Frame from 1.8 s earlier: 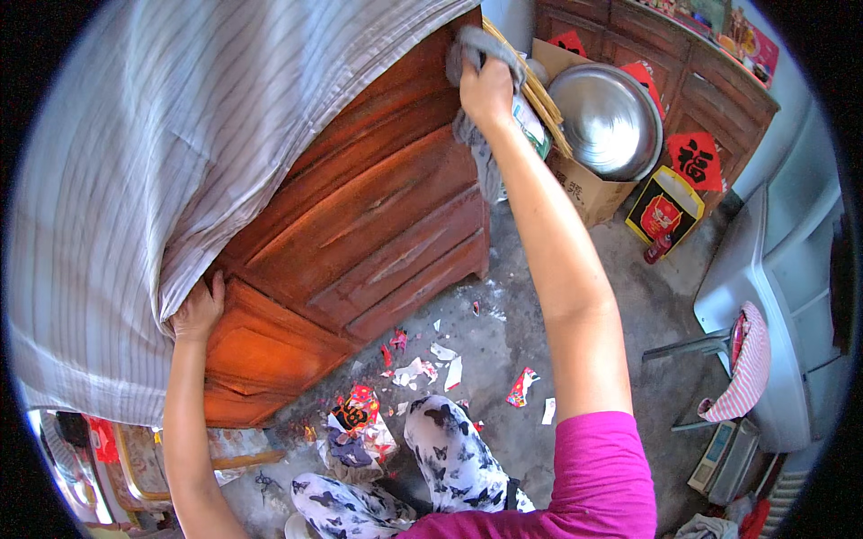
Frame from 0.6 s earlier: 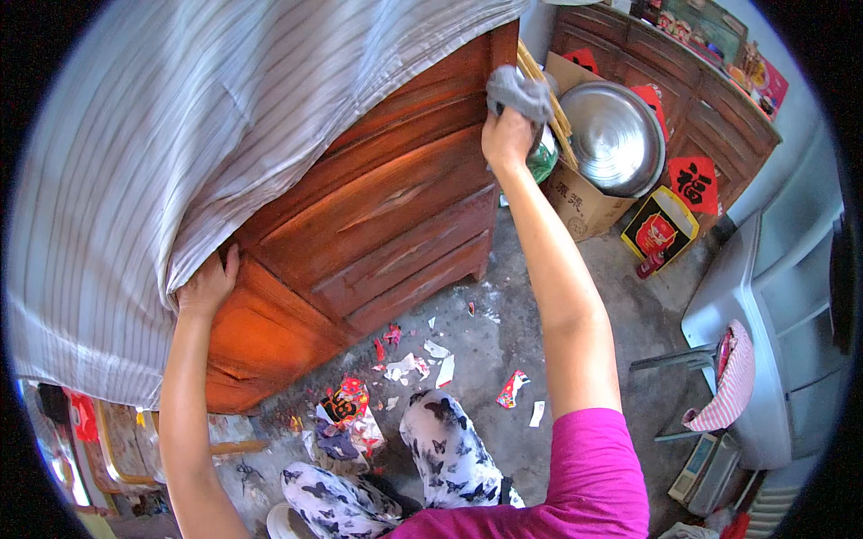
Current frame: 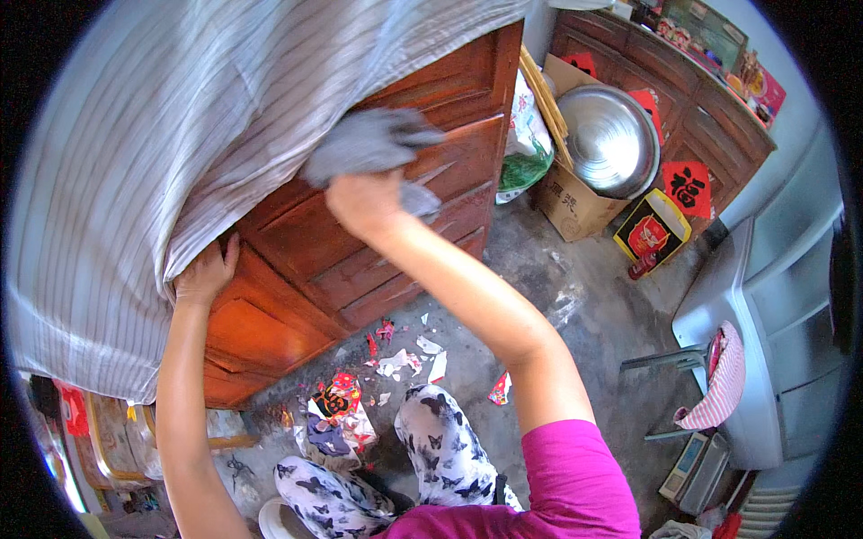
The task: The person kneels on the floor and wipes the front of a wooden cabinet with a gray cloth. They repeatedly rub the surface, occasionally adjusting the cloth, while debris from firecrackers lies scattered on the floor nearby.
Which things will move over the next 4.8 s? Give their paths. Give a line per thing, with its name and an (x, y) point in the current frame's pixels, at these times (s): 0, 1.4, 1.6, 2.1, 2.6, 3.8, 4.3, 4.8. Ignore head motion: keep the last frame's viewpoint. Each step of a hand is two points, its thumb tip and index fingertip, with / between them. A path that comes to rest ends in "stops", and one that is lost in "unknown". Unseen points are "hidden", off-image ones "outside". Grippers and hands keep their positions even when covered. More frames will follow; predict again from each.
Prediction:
gray cloth: (369, 146) (521, 177) (510, 125) (354, 201) (532, 129) (509, 164) (526, 127) (507, 120)
left hand: (235, 237)/(212, 213) (227, 241)/(206, 211) (226, 240)/(206, 211) (224, 239)/(203, 215) (220, 243)/(196, 219) (229, 236)/(208, 209) stops
right hand: (339, 179)/(342, 159) (529, 152)/(544, 158) (533, 107)/(523, 101) (352, 227)/(339, 217) (535, 122)/(539, 116) (507, 162)/(525, 165) (510, 133)/(537, 138) (504, 121)/(526, 110)

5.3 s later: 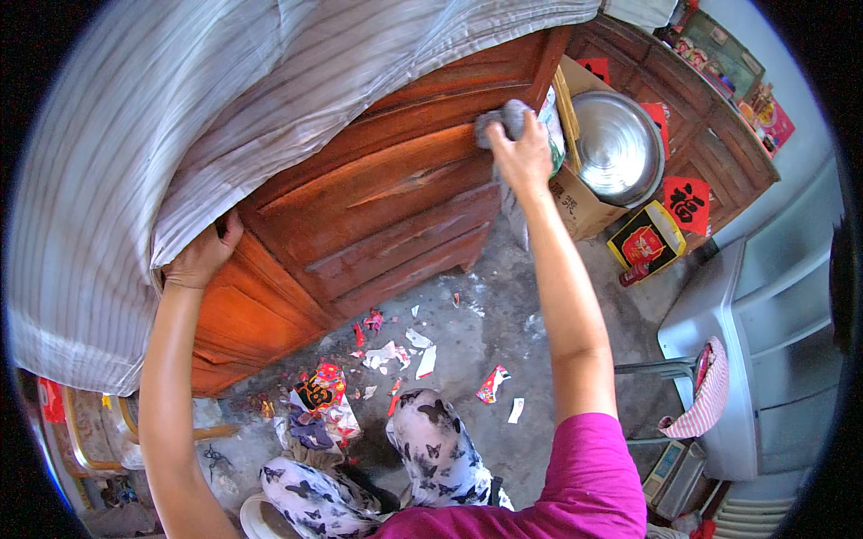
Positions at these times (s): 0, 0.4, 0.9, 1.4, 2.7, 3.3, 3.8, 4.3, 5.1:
gray cloth: (502, 124) (348, 180) (549, 116) (357, 173) (400, 184) (433, 171) (469, 150) (318, 267) (425, 286)
left hand: (231, 211)/(215, 177) (228, 209)/(209, 175) (233, 214)/(214, 178) (227, 215)/(212, 179) (222, 212)/(208, 177) (229, 205)/(219, 172) (227, 199)/(209, 167) (235, 190)/(219, 158) (383, 321)/(403, 327)
right hand: (492, 124)/(521, 113) (344, 206)/(350, 172) (549, 117)/(566, 104) (340, 195)/(357, 170) (421, 189)/(413, 181) (405, 191)/(432, 174) (458, 160)/(484, 151) (322, 266)/(330, 236) (453, 275)/(417, 258)

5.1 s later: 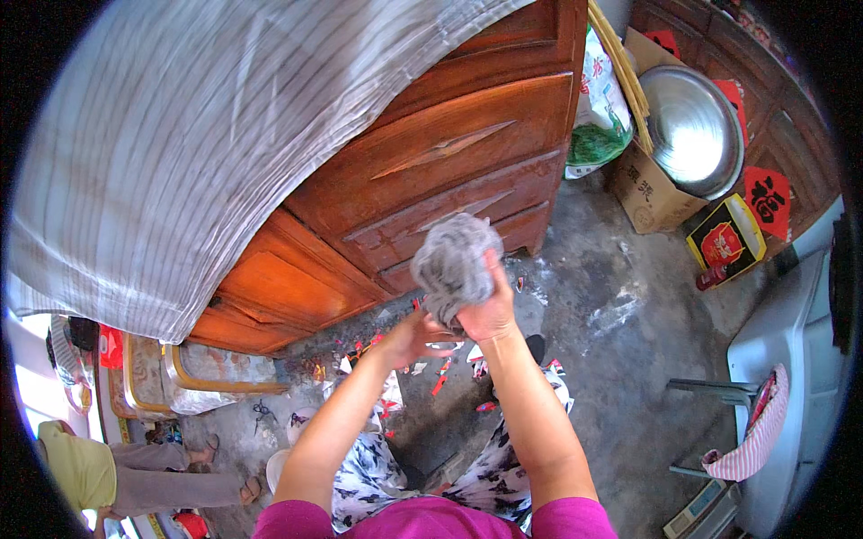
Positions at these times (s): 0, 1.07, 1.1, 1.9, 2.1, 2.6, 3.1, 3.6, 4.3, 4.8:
gray cloth: (454, 263) (477, 214) (476, 218) (447, 244) (492, 224) (467, 237) (478, 231) (465, 247) (437, 263) (467, 236)
left hand: (425, 297)/(450, 306) (351, 170)/(344, 151) (347, 177)/(340, 159) (387, 218)/(384, 188) (494, 146)/(507, 126) (431, 181)/(440, 166) (491, 156)/(501, 141) (492, 157)/(502, 141) (424, 180)/(440, 159) (439, 179)/(454, 166)
right hand: (483, 253)/(451, 233) (546, 223)/(521, 200) (548, 223)/(525, 197) (492, 239)/(491, 227) (481, 240)/(480, 232) (474, 242)/(470, 237) (457, 243)/(454, 236) (460, 243)/(460, 235) (464, 243)/(461, 238) (469, 240)/(465, 235)

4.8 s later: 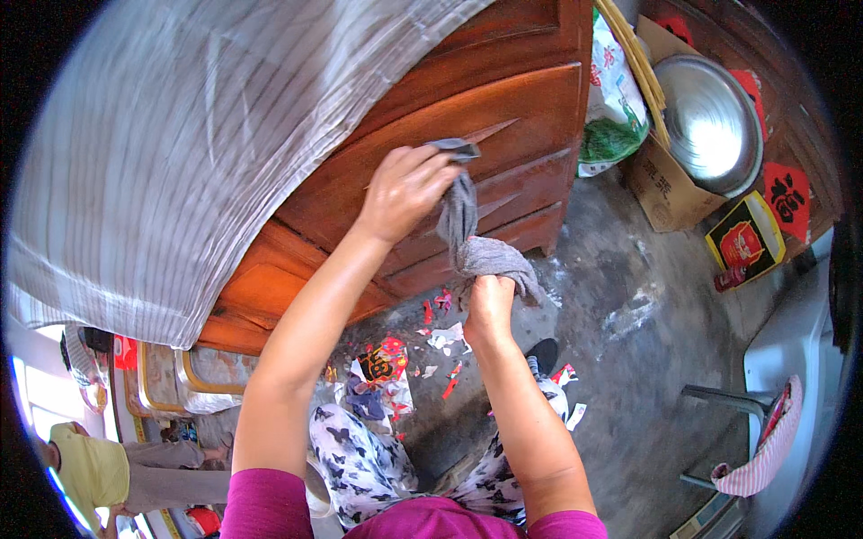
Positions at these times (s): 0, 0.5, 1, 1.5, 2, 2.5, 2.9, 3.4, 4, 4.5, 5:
gray cloth: (472, 243) (473, 244) (458, 249) (458, 246) (488, 247) (442, 268) (502, 242) (441, 267) (493, 252) (444, 263) (502, 244)
left hand: (441, 182)/(456, 168) (438, 184)/(449, 172) (419, 191)/(429, 181) (397, 197)/(412, 182) (466, 166)/(487, 145) (402, 190)/(432, 164) (513, 153)/(520, 136) (376, 206)/(397, 181) (508, 153)/(523, 134) (379, 204)/(404, 180) (502, 157)/(511, 138)
right hand: (474, 246)/(471, 240) (470, 245)/(467, 237) (472, 247)/(466, 243) (464, 250)/(459, 246) (461, 249)/(458, 247) (459, 250)/(454, 245) (467, 252)/(465, 243) (465, 255)/(458, 252) (466, 252)/(464, 247) (464, 253)/(460, 252) (472, 250)/(470, 245)

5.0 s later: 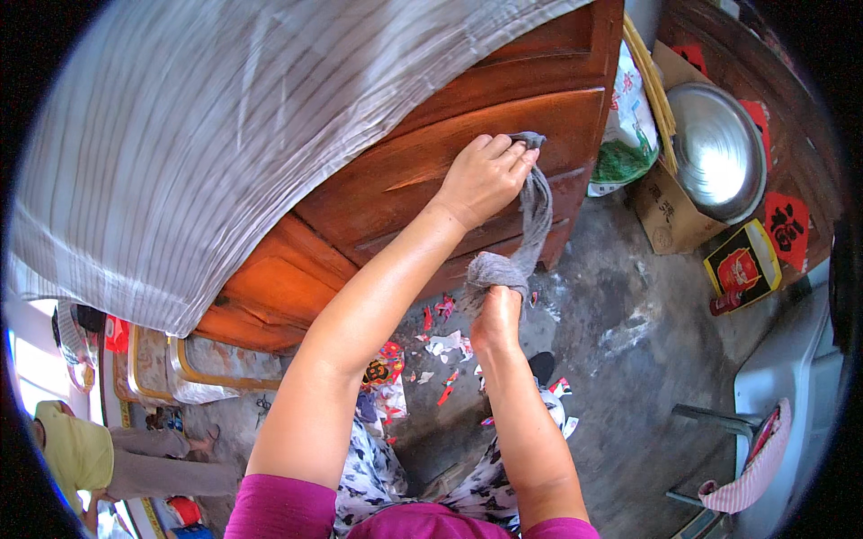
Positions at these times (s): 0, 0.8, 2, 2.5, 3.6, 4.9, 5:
gray cloth: (515, 256) (492, 255) (577, 130) (620, 159) (506, 148) (622, 118) (611, 125)
left hand: (523, 172)/(532, 154) (445, 266)/(452, 230) (382, 214)/(403, 169) (387, 217)/(410, 171) (384, 218)/(406, 178) (388, 211)/(413, 172) (386, 211)/(410, 172)
right hand: (485, 260)/(483, 255) (461, 254)/(463, 239) (527, 130)/(518, 107) (673, 117)/(661, 104) (448, 150)/(450, 101) (628, 125)/(639, 106) (592, 121)/(601, 90)

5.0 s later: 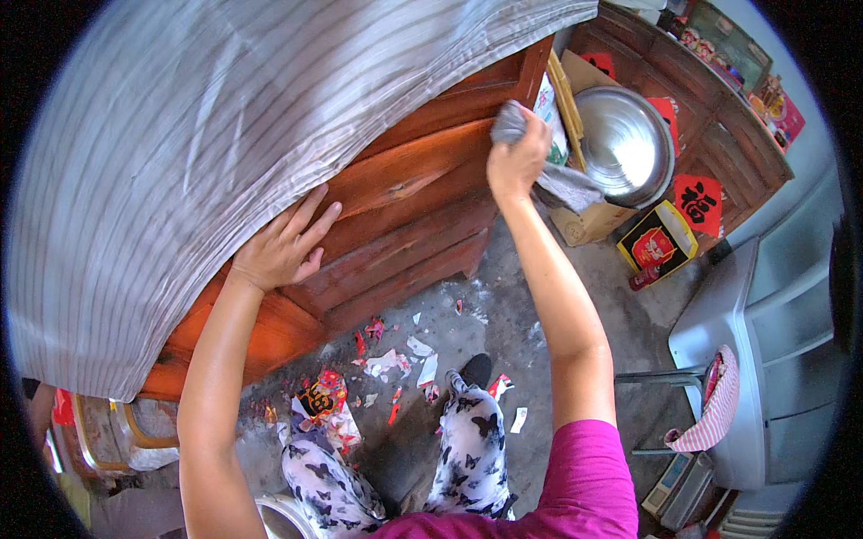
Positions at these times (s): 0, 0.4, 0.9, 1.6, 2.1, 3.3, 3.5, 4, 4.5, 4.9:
gray cloth: (526, 141) (511, 205) (437, 260) (353, 312) (378, 183) (301, 386) (294, 370) (383, 303) (380, 284) (370, 288)
left hand: (316, 245)/(340, 204) (317, 247)/(341, 205) (339, 267)/(339, 215) (370, 319)/(357, 297) (379, 208)/(416, 184) (303, 393)/(289, 350) (299, 376)/(282, 341) (369, 320)/(392, 293) (371, 285)/(384, 278) (362, 287)/(373, 284)
right hand: (508, 139)/(518, 110) (533, 166)/(545, 159) (492, 240)/(464, 220) (412, 328)/(414, 318) (401, 332)/(400, 324) (713, 102)/(728, 79) (714, 181)/(709, 167) (477, 515)/(485, 509) outside/(476, 538) outside

